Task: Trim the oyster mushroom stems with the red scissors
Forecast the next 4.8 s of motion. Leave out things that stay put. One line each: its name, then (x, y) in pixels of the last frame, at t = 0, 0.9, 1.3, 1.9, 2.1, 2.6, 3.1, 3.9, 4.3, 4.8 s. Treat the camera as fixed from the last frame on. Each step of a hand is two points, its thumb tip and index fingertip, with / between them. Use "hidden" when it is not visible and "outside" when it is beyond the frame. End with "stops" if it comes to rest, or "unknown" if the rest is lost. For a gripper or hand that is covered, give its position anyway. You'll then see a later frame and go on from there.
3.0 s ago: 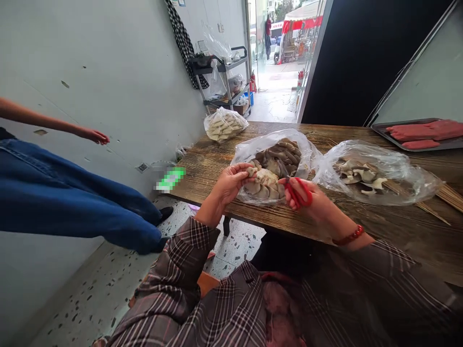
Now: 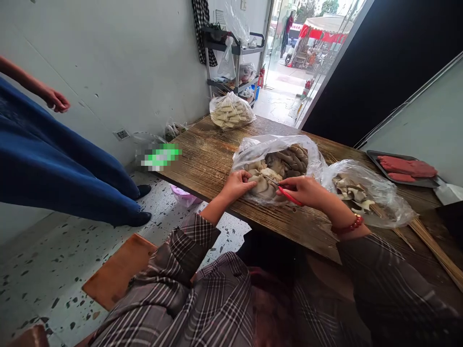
red-handled scissors: (284, 191) (289, 190) (298, 193) (295, 195) (291, 189) (296, 194) (293, 204) (290, 195) (280, 188) (277, 190)
oyster mushroom cluster: (263, 181) (270, 182) (272, 187) (273, 182) (272, 182) (273, 181) (273, 181) (270, 182) (265, 182) (267, 181)
handful of trimmed mushroom caps: hidden hidden hidden hidden hidden (260, 185) (240, 187) (255, 194) stops
left hand: (257, 184)/(252, 181) (260, 187)/(259, 183) (267, 188)/(265, 186) (265, 188)/(263, 187) (265, 188)/(262, 188) (261, 189)/(259, 187) (245, 172)/(245, 181) (266, 177)/(260, 182) (261, 178)/(258, 184) (260, 179)/(260, 182)
right hand: (275, 193)/(277, 193) (277, 195)/(284, 197) (286, 198)/(293, 201) (281, 195)/(290, 204) (274, 192)/(290, 200) (283, 195)/(289, 201) (282, 203)/(284, 202) (273, 196)/(285, 202) (261, 184)/(274, 194) (262, 186)/(276, 197)

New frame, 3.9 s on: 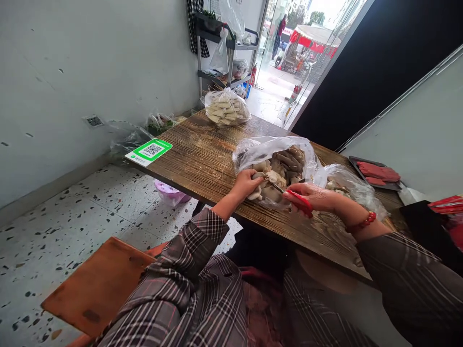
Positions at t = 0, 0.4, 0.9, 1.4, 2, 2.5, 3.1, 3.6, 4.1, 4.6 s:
red-handled scissors: (292, 196) (282, 189) (279, 191) (283, 198) (282, 191) (284, 194) (282, 192) (281, 192) (309, 176) (304, 161)
oyster mushroom cluster: (271, 183) (267, 182) (267, 182) (270, 184) (274, 183) (272, 182) (282, 191) stops
handful of trimmed mushroom caps: (254, 194) (253, 195) (253, 196) (247, 195) (249, 194) (247, 194) (244, 188) (240, 187) (294, 189) (291, 168)
left hand: (265, 178)/(260, 182) (261, 179)/(257, 184) (259, 179)/(259, 182) (256, 179)/(253, 180) (259, 180)/(253, 181) (259, 181)/(252, 180) (257, 179)/(250, 178) (252, 179)/(246, 178) (306, 193)/(299, 181) (301, 164)/(291, 154)
right hand: (276, 197)/(285, 203) (263, 185)/(275, 195) (264, 186)/(277, 198) (268, 198)/(280, 204) (265, 189)/(281, 200) (267, 196)/(282, 204) (265, 189)/(274, 200) (268, 191)/(278, 200) (302, 188)/(301, 165) (299, 166)/(303, 152)

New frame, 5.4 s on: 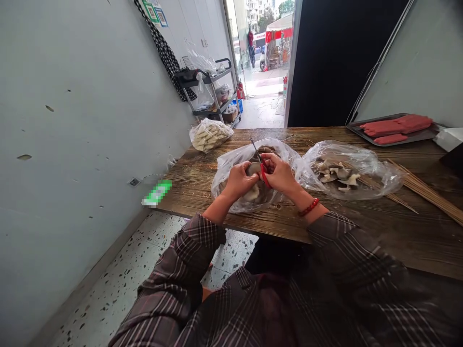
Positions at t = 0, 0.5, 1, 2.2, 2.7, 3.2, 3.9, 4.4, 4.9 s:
red-handled scissors: (261, 166) (260, 170) (266, 170) (360, 157) (325, 165) (312, 173) (320, 176) (370, 166) (375, 155)
handful of trimmed mushroom caps: (253, 171) (253, 174) (258, 174) (318, 166) (309, 166) (299, 166) (312, 170) (319, 165) (339, 168)
left hand: (257, 176)/(255, 176) (257, 179)/(255, 178) (259, 180)/(259, 179) (332, 151)/(324, 147) (317, 153)/(310, 160) (302, 174)/(295, 176) (323, 179)/(316, 178) (326, 166)/(319, 165) (332, 154)/(326, 147)
right hand: (258, 173)/(257, 159) (257, 176)/(255, 162) (261, 178)/(259, 162) (346, 158)/(352, 148) (313, 166)/(318, 156) (301, 173)/(307, 156) (313, 177)/(318, 163) (354, 165)/(359, 156) (362, 154)/(371, 145)

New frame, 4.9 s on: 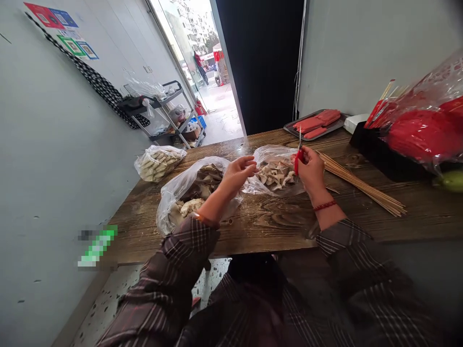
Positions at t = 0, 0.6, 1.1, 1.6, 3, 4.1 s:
red-handled scissors: (299, 156) (258, 187) (218, 217) (222, 226) (237, 230) (214, 235)
oyster mushroom cluster: (187, 209) (187, 209) (198, 218) (199, 205) (155, 180) (151, 213)
left hand: (258, 167)/(256, 160) (155, 202)/(154, 199) (189, 220)/(197, 204) (193, 206)/(197, 203) (163, 179)/(156, 169) (160, 210)/(159, 211)
right hand: (289, 158)/(295, 148) (247, 188)/(251, 173) (207, 223)/(216, 208) (211, 231)/(222, 214) (228, 232)/(231, 218) (220, 237)/(214, 223)

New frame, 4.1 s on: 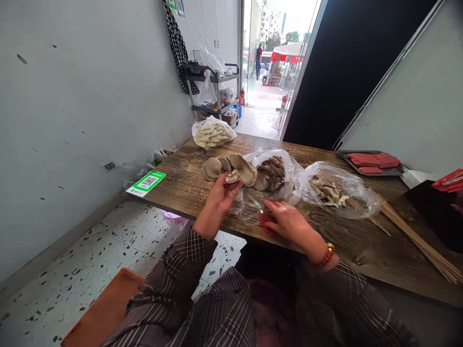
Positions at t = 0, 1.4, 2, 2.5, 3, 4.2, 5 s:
oyster mushroom cluster: (230, 171) (256, 167) (272, 165) (272, 172) (269, 173) (268, 171) (281, 168)
left hand: (231, 171)/(229, 172) (253, 169)/(244, 168) (272, 183)/(264, 172) (260, 180)/(253, 172) (262, 182)/(254, 173) (257, 182)/(251, 163) (251, 177)/(246, 172)
right hand: (269, 219)/(264, 204) (257, 173)/(258, 167) (274, 170)/(276, 164) (278, 170)/(276, 165) (271, 171)/(273, 161) (266, 177)/(267, 180) (274, 170)/(275, 172)

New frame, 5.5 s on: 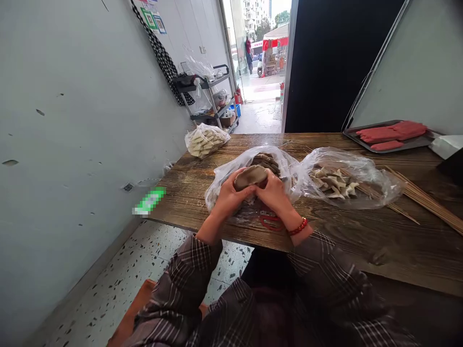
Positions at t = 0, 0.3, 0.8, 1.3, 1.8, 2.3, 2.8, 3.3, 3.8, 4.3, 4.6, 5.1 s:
oyster mushroom cluster: (251, 177) (237, 178) (241, 182) (244, 183) (223, 186) (237, 187) (251, 190) (254, 190) (244, 180) hidden hidden hidden
single oyster mushroom cap: hidden hidden hidden hidden (261, 187) (266, 205) stops
small oyster mushroom piece: hidden hidden hidden hidden hidden hidden hidden hidden (270, 177) (263, 184) (262, 186) (259, 180)
left hand: (254, 186)/(248, 172) (240, 181)/(236, 175) (241, 187)/(232, 185) (242, 190)/(242, 189) (228, 187)/(221, 185) (243, 187)/(237, 183) (259, 192)/(255, 187) (261, 194)/(258, 188) (245, 184)/(243, 179) (264, 182)/(264, 182) (267, 187)/(261, 186) (258, 181)/(255, 181)
right hand: (249, 185)/(255, 176) (246, 189)/(244, 177) (249, 188)/(244, 183) (250, 182)/(248, 177) (270, 185)/(262, 179) (265, 187)/(259, 179) (264, 188)/(260, 185) (266, 182)/(264, 181) (268, 179)/(265, 173) (266, 185)/(263, 184) (264, 185)/(262, 185) (267, 182)/(264, 177)

